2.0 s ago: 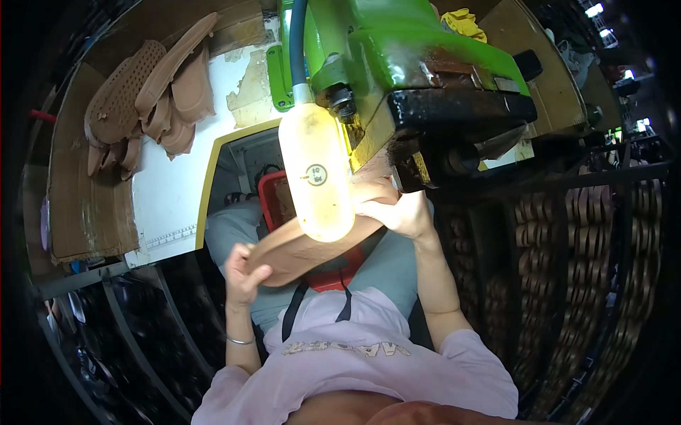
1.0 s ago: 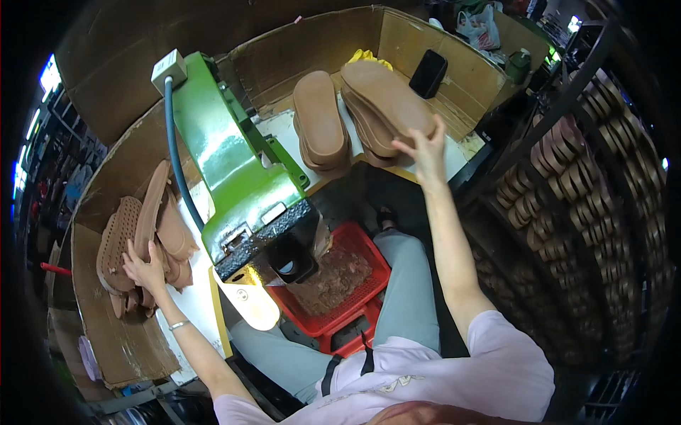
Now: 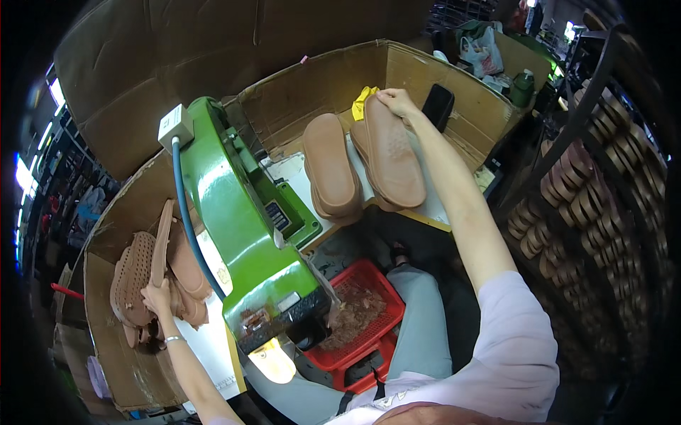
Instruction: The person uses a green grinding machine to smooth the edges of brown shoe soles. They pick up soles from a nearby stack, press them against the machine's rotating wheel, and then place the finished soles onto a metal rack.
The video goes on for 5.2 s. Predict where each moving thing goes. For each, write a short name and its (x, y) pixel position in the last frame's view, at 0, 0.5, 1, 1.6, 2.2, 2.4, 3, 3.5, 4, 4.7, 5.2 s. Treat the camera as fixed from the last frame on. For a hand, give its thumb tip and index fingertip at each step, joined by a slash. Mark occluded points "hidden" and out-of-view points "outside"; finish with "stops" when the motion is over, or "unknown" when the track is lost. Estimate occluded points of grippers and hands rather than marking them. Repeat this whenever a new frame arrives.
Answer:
brown shoe sole: (394, 152) (365, 155) stops
brown shoe sole: (162, 244) (278, 376) (372, 351) (378, 334) (342, 333) (326, 350) (358, 344) (378, 312) (306, 357) (352, 356) (325, 356)
left hand: (166, 282)/(152, 280) (253, 390)/(246, 387) (361, 339)/(352, 326) (338, 334)/(334, 333) (301, 363)/(288, 348) (295, 382)/(286, 368) (339, 333)/(327, 319) (337, 335)/(320, 322) (266, 370)/(259, 359) (381, 379)/(369, 366) (326, 362)/(313, 344)
right hand: (374, 95)/(376, 100) (381, 285)/(371, 274) (396, 373)/(391, 355) (425, 353)/(425, 334) (403, 278)/(402, 260) (381, 299)/(377, 279) (371, 360)/(370, 334) (439, 258)/(436, 245) (366, 301)/(361, 275) (337, 337)/(338, 307) (352, 319)/(359, 299)

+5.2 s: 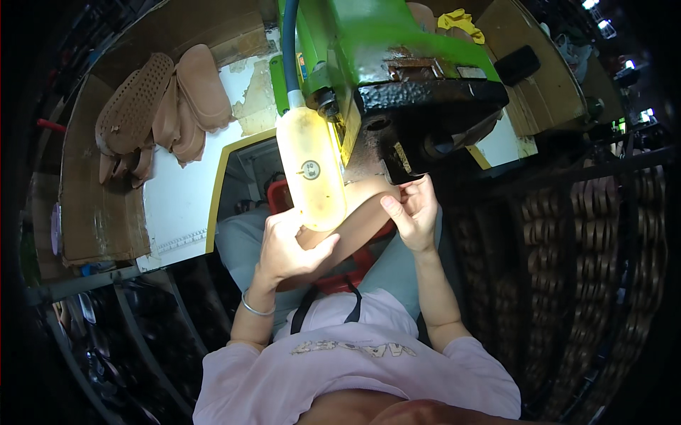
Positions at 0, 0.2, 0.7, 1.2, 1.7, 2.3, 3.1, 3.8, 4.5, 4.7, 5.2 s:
brown shoe sole: (343, 228) (347, 245) (566, 133) (485, 105) (484, 96) stops
brown shoe sole: (203, 87) (203, 87) (203, 87) (203, 87) (198, 95) (344, 245) (398, 227) (335, 223) (374, 234) (389, 233) (369, 207)
left hand: (329, 240)/(324, 212) (331, 249)/(321, 228) (339, 220)/(337, 208) (201, 129)/(188, 125) (213, 134)/(196, 131) (333, 251)/(317, 212) (358, 214)/(349, 195) (283, 259)/(275, 241) (352, 215)/(345, 199) (350, 223)/(340, 205) (304, 217)/(295, 200)
right hand: (382, 200)/(399, 182) (363, 208)/(382, 184) (560, 185)/(581, 186) (476, 129)/(490, 136) (439, 151)/(434, 145) (394, 271)/(403, 233) (432, 268)/(440, 246) (413, 196)/(419, 174) (382, 273)/(386, 257) (430, 264)/(433, 252) (450, 163)/(449, 154)

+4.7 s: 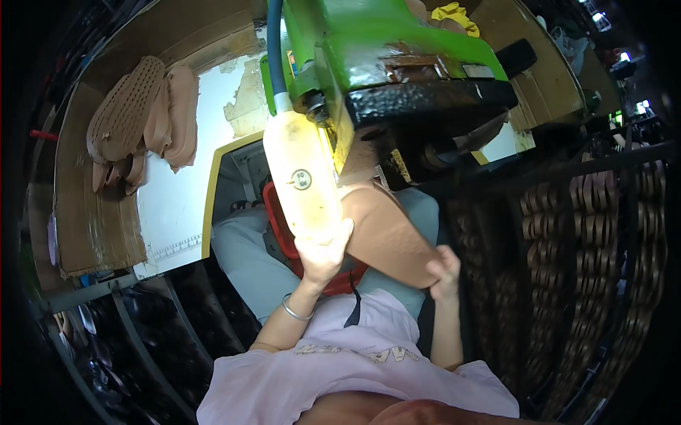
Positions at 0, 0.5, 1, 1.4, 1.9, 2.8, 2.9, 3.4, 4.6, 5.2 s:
brown shoe sole: (385, 234) (361, 210) (310, 235) (351, 230) (305, 235) (434, 229) (507, 180) (488, 105) (489, 93) (485, 121)
brown shoe sole: (182, 117) (182, 117) (182, 117) (182, 117) (182, 117) (182, 117) (182, 117) hidden (248, 234) (377, 237)
left hand: (345, 224)/(334, 206) (297, 221)/(287, 204) (268, 273)/(255, 271) (315, 259)/(307, 254) (243, 233)/(229, 220) (345, 264)/(344, 247) (316, 238)/(319, 233) (207, 183)/(199, 180) (217, 274)/(172, 234) (378, 220)/(369, 203)
right hand: (428, 262)/(431, 250) (446, 160)/(445, 150) (349, 211)/(363, 174) (384, 204)/(403, 165) (392, 190)/(395, 171) (485, 199)/(486, 192) (556, 216)/(552, 210) (526, 71)/(523, 70) (454, 122)/(495, 118) (368, 285)/(368, 263)

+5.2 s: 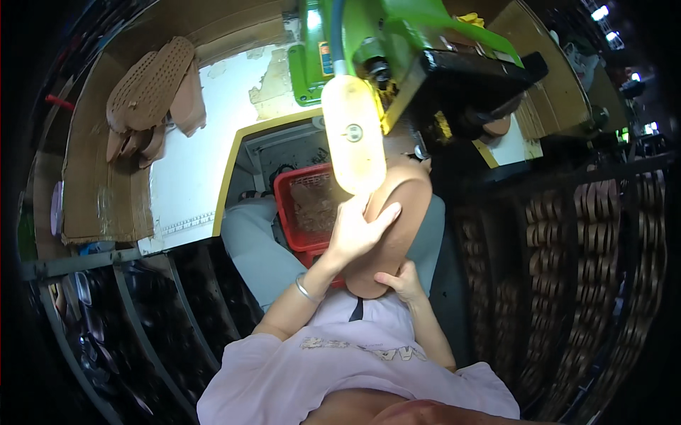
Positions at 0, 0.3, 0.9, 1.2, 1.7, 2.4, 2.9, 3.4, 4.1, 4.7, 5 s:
brown shoe sole: (388, 228) (382, 229) (430, 189) (384, 194) (339, 220) (389, 225) (417, 188) (336, 200) (501, 184) (520, 120) (518, 128)
brown shoe sole: (188, 101) (188, 101) (188, 101) (188, 101) (188, 101) (188, 101) (188, 101) (188, 101) (188, 101) (178, 96) (215, 204)
left hand: (392, 209)/(384, 193) (378, 207)/(372, 185) (380, 205)/(374, 184) (339, 208)/(325, 177) (289, 265)/(283, 246) (373, 197)/(367, 180) (355, 213)/(342, 184) (264, 238)/(257, 231) (289, 189)/(272, 163) (184, 131)/(170, 128) (212, 246)/(197, 236)
right hand: (375, 277)/(376, 256) (376, 287)/(378, 266) (502, 180)/(503, 170) (468, 152)/(471, 140) (380, 187)/(387, 158) (382, 279)/(382, 257) (471, 190)/(476, 177) (391, 191)/(399, 160) (535, 190)/(539, 181) (508, 155)/(509, 162) (373, 184)/(354, 183)

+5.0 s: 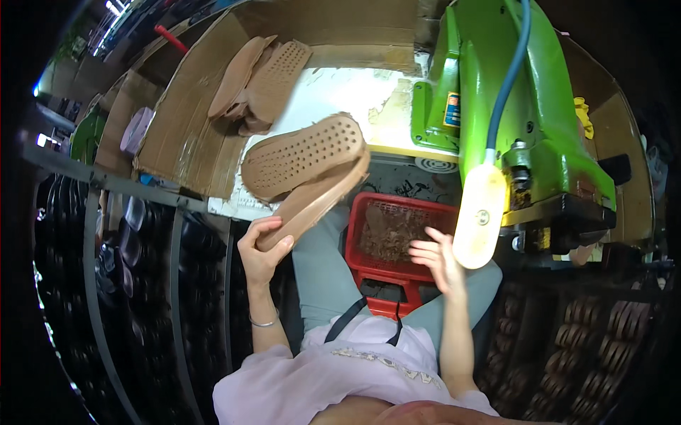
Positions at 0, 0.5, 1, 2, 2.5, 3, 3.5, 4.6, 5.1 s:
brown shoe sole: (591, 229) (584, 243) stops
brown shoe sole: (314, 204) (328, 225) (458, 285) (501, 266) (433, 249) (446, 271) (468, 286) (445, 257) (473, 278)
left hand: (289, 237)/(278, 222) (290, 246)/(261, 190) (471, 269)/(466, 257) (450, 260)/(447, 240) (361, 246)/(356, 215) (428, 272)/(433, 249) (443, 249)/(442, 229) (360, 279)/(348, 268) (416, 308)/(419, 295)
right hand: (453, 238)/(435, 230) (407, 218)/(404, 191) (421, 324)/(426, 308) (563, 263)/(569, 256) (502, 244)/(516, 226) (457, 242)/(479, 223) (439, 336)/(451, 319) (459, 252)/(486, 224) (469, 258)/(483, 251)

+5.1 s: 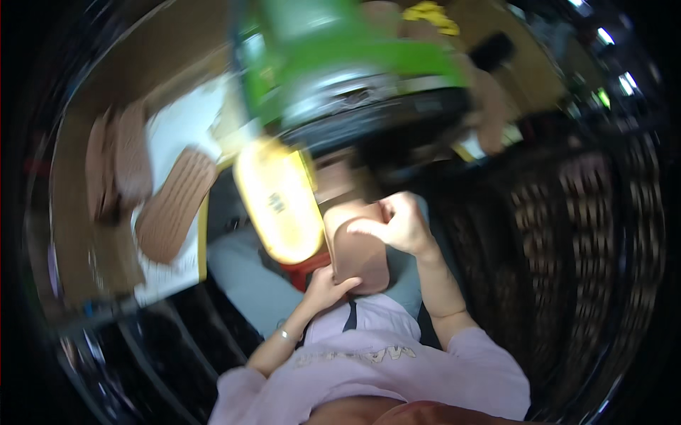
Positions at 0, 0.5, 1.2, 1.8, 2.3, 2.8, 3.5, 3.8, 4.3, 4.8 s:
brown shoe sole: (356, 246) (532, 118) (502, 106) (490, 123) (490, 123) (490, 123) (490, 123) (490, 123) hidden hidden
perforated brown shoe sole: (176, 205) (172, 220) (184, 285) (341, 261) (373, 257) (392, 278) (364, 254) (391, 227) (367, 214) (298, 248)
left hand: (354, 282)/(350, 268) (186, 233)/(149, 195) (197, 269)/(172, 254) (331, 246)/(323, 225) (378, 212)/(369, 207) (345, 205)/(349, 217) (350, 228)/(345, 212) (353, 230)/(347, 209) (319, 235)/(309, 218) (253, 274)/(242, 256)
right hand: (360, 218)/(372, 203) (562, 161)/(560, 154) (491, 87)/(504, 82) (365, 291)/(359, 267) (380, 306)/(377, 282) (422, 321)/(414, 300) (382, 303)/(379, 284) (456, 238)/(459, 226) (447, 151)/(448, 140) (374, 192)/(377, 168)

